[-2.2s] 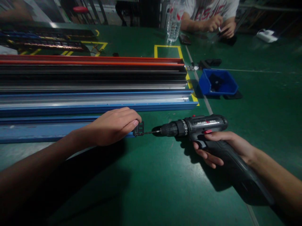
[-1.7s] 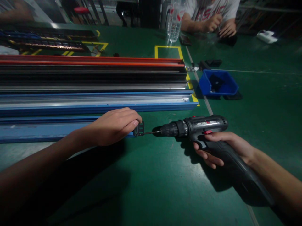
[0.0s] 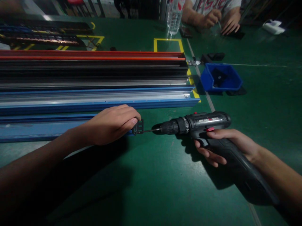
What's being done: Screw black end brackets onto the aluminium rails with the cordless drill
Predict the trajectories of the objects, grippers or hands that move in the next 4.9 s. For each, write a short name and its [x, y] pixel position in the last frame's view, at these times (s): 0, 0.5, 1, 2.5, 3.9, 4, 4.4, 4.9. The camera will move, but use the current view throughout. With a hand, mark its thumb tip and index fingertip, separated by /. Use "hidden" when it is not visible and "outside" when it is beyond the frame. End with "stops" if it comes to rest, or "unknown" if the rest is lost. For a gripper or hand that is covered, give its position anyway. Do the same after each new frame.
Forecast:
right hand: [207, 133]/[197, 146] [207, 133]/[197, 146] [207, 133]/[200, 146] [208, 140]/[200, 150] [206, 137]/[200, 148] stops

